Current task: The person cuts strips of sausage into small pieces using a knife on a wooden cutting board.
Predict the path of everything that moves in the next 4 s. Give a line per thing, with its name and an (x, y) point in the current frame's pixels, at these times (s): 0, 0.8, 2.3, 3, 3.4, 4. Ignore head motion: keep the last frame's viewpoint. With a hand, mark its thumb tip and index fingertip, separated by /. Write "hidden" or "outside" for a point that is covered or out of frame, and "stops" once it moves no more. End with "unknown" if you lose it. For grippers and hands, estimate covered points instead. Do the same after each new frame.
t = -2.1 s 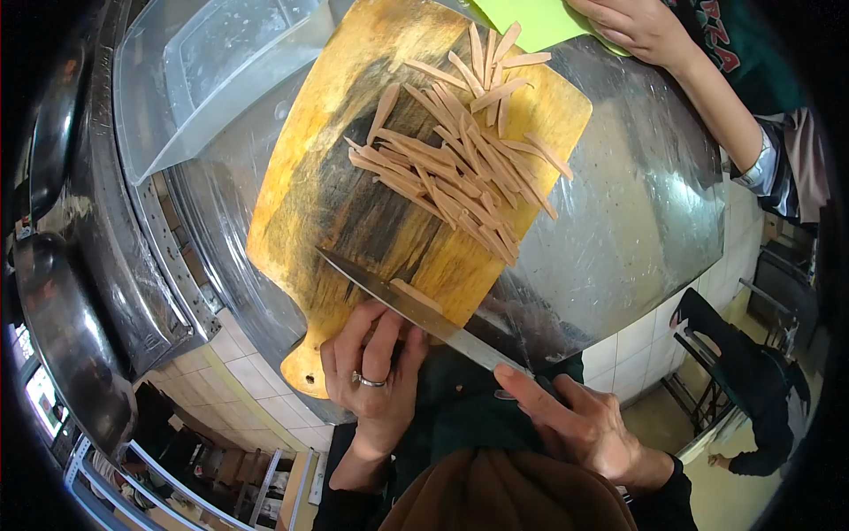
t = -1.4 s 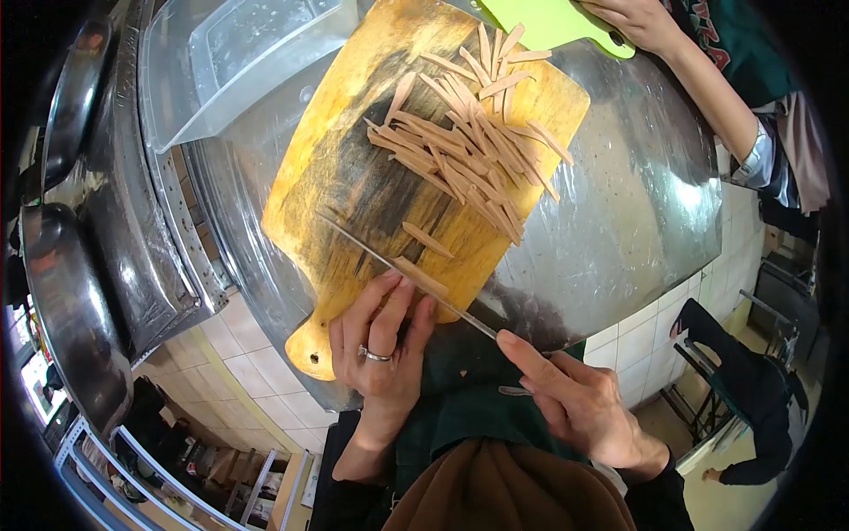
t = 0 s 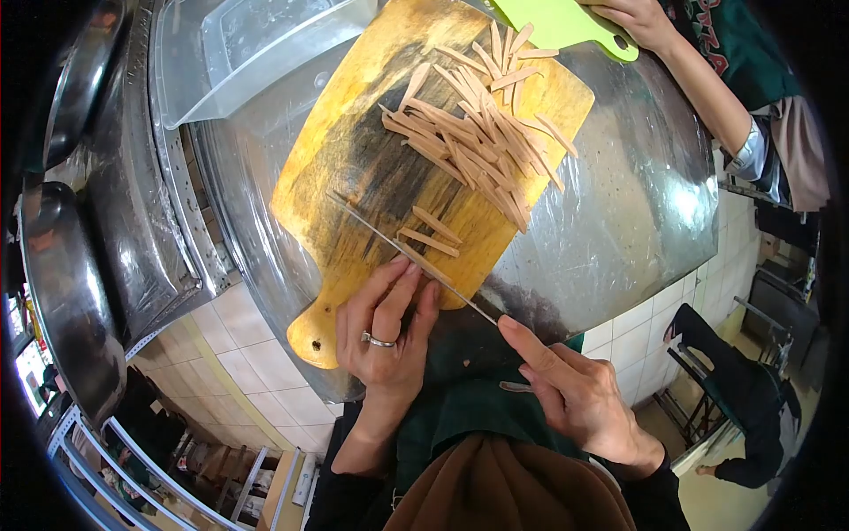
long kitchen knife with black handle: (444, 283) (452, 223) (471, 261) (530, 247) (533, 241) (519, 284)
flat slice of sausage: (419, 265) (419, 271) (412, 271) (429, 263) (424, 261) (435, 239)
left hand: (427, 283)/(412, 268) (417, 291)/(414, 270) (409, 289)/(395, 262) (424, 267)/(431, 228) (410, 270)/(418, 238) (419, 246)/(418, 228)
right hand: (522, 380)/(506, 318) (525, 319)/(506, 250) (544, 361)/(535, 305) (580, 351)/(579, 299) (581, 345)/(580, 292) (580, 368)/(581, 327)

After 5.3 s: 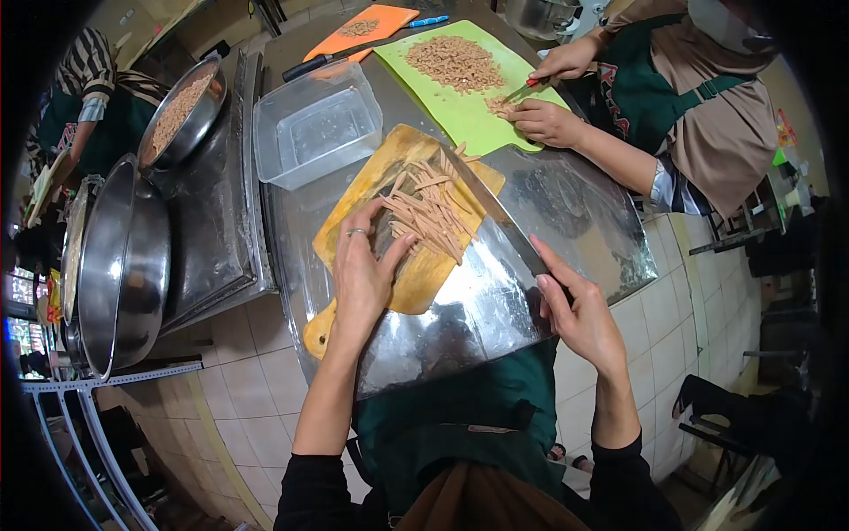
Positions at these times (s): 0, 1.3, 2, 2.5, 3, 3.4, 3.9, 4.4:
long kitchen knife with black handle: (501, 219) (487, 294) (501, 270) (476, 242) (474, 243) (472, 252) (455, 258) (472, 303)
small bunch of sausage strips: (409, 219) (412, 221) (408, 224) (416, 223) (413, 215) (405, 233) (386, 264) (379, 273)
left hand: (410, 240)/(378, 202) (419, 223)/(403, 214) (408, 222)/(405, 214) (418, 226)/(411, 217) (436, 234)/(419, 206) (412, 258)/(409, 246) (389, 292)/(382, 249) (389, 285)/(371, 255)
right hand: (539, 282)/(532, 242) (530, 351)/(519, 312) (550, 311)/(537, 282) (544, 295)/(531, 268) (520, 279)/(502, 257) (521, 291)/(501, 269) (514, 308)/(498, 279) (533, 345)/(515, 318)

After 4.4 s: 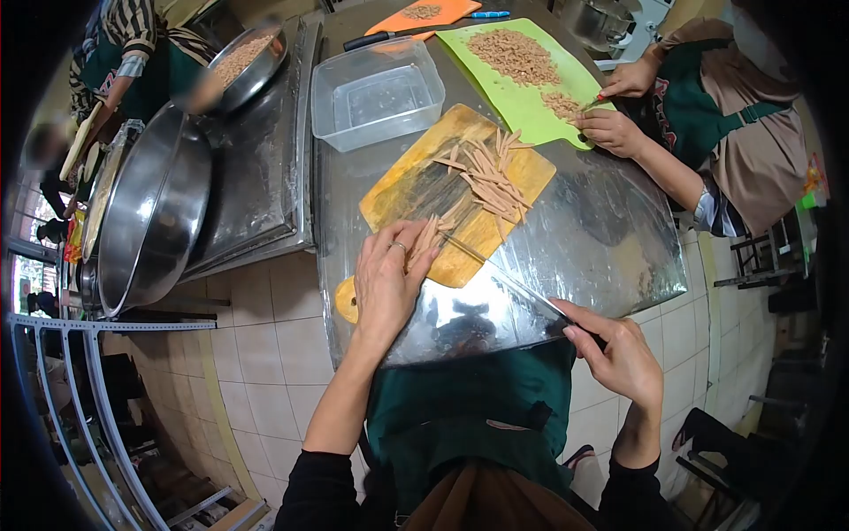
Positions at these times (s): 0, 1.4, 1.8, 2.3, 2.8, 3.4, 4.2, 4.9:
long kitchen knife with black handle: (515, 283) (523, 260) (523, 266) (523, 263) (533, 251) (531, 254) (526, 257) (525, 234)
small bunch of sausage strips: (424, 242) (438, 236) (438, 237) (433, 242) (434, 237) (436, 235) (437, 233) (443, 233)
left hand: (433, 255)/(419, 222) (444, 245)/(435, 219) (425, 237)/(418, 231) (417, 234)/(412, 229) (440, 244)/(425, 219) (444, 251)/(425, 207) (423, 258)/(414, 248) (454, 246)/(438, 206)
right hand: (569, 333)/(555, 303) (571, 317)/(563, 284) (573, 321)/(565, 289) (584, 316)/(574, 285) (589, 310)/(580, 274) (584, 313)/(578, 278) (572, 312)/(564, 278) (572, 286)/(566, 259)

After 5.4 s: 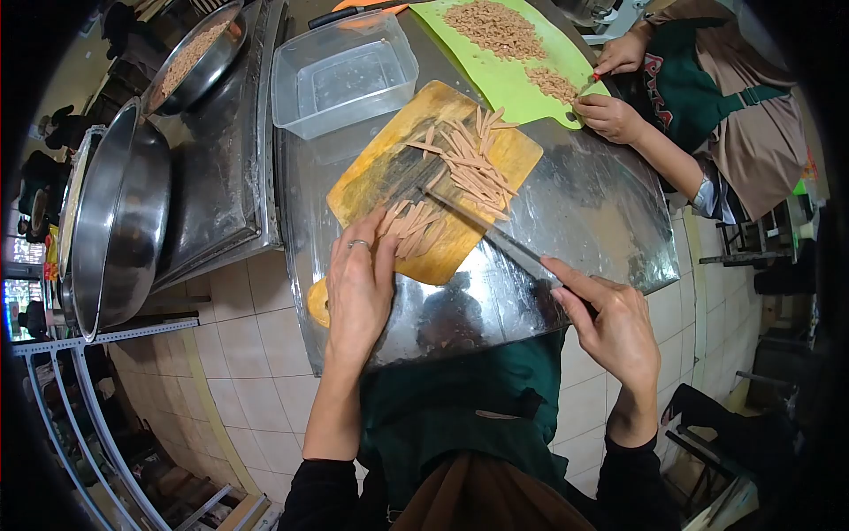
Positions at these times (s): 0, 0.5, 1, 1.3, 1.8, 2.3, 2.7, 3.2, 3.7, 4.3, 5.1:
long kitchen knife with black handle: (504, 239) (505, 223) (492, 237) (480, 240) (518, 248) (517, 264) (490, 225) (488, 231) (519, 247) (520, 250) (494, 227)
left hand: (391, 241)/(377, 212) (381, 227)/(374, 215) (378, 254)/(375, 226) (377, 247)/(375, 222) (379, 232)/(377, 217) (389, 244)/(385, 207) (383, 242)/(380, 207) (382, 240)/(381, 213) (409, 251)/(388, 218) (391, 261)/(382, 253) (376, 238)/(372, 231)
right hand: (558, 290)/(551, 260) (560, 283)/(554, 250) (553, 288)/(541, 257) (544, 285)/(531, 256) (576, 308)/(569, 276) (569, 322)/(564, 291) (549, 269)/(538, 243) (551, 274)/(538, 247) (578, 303)/(569, 274) (575, 306)/(567, 279) (553, 272)/(542, 247)

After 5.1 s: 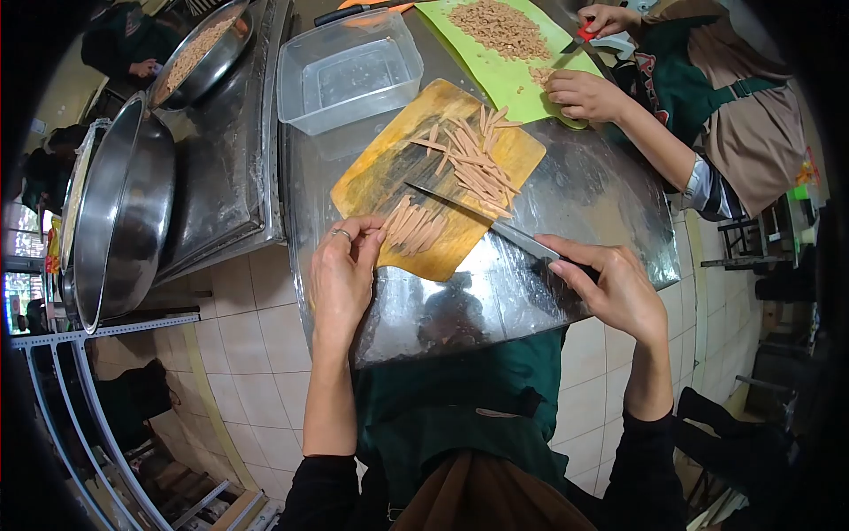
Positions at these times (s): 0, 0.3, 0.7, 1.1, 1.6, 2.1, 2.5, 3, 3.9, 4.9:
long kitchen knife with black handle: (496, 223) (485, 231) (487, 238) (514, 237) (493, 253) (489, 234) (479, 239) stops
left hand: (380, 233)/(375, 226) (383, 231)/(376, 225) (398, 233)/(384, 210) (433, 262)/(380, 196) (425, 246)/(384, 200) (452, 250)/(385, 225) (454, 245)/(386, 223) (435, 238)/(396, 197) (425, 243)/(413, 201) (416, 235)/(405, 209)
right hand: (554, 268)/(543, 244) (549, 273)/(537, 248) (549, 280)/(537, 258) (569, 288)/(557, 264) (551, 304)/(540, 277) (543, 291)/(533, 257) (531, 293)/(519, 258) (533, 292)/(519, 259) (535, 284)/(523, 258) (539, 285)/(526, 256)

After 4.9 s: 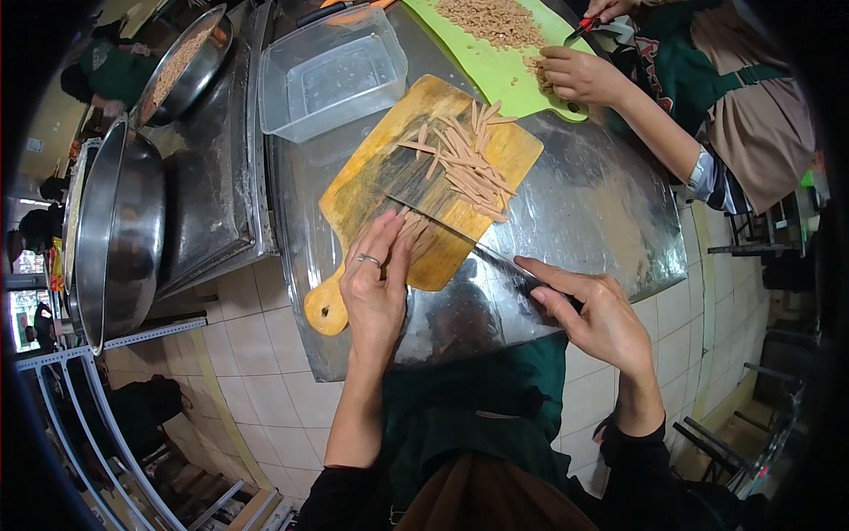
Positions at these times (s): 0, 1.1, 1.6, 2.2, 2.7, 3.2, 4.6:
long kitchen knife with black handle: (475, 246) (484, 232) (493, 231) (504, 234) (481, 242) (474, 245) (468, 247)
single long sausage strip: hidden (395, 212) (399, 200) (409, 177) stops
left hand: (407, 244)/(395, 217) (384, 225)/(378, 207) (398, 198)/(387, 196) (374, 214)/(374, 208) (388, 222)/(383, 219) (391, 222)/(388, 218) (417, 250)/(401, 218)
right hand: (536, 295)/(522, 263) (542, 285)/(527, 255) (551, 287)/(538, 257) (565, 295)/(554, 266) (552, 296)/(538, 266) (543, 299)/(529, 266) (542, 322)/(521, 270)

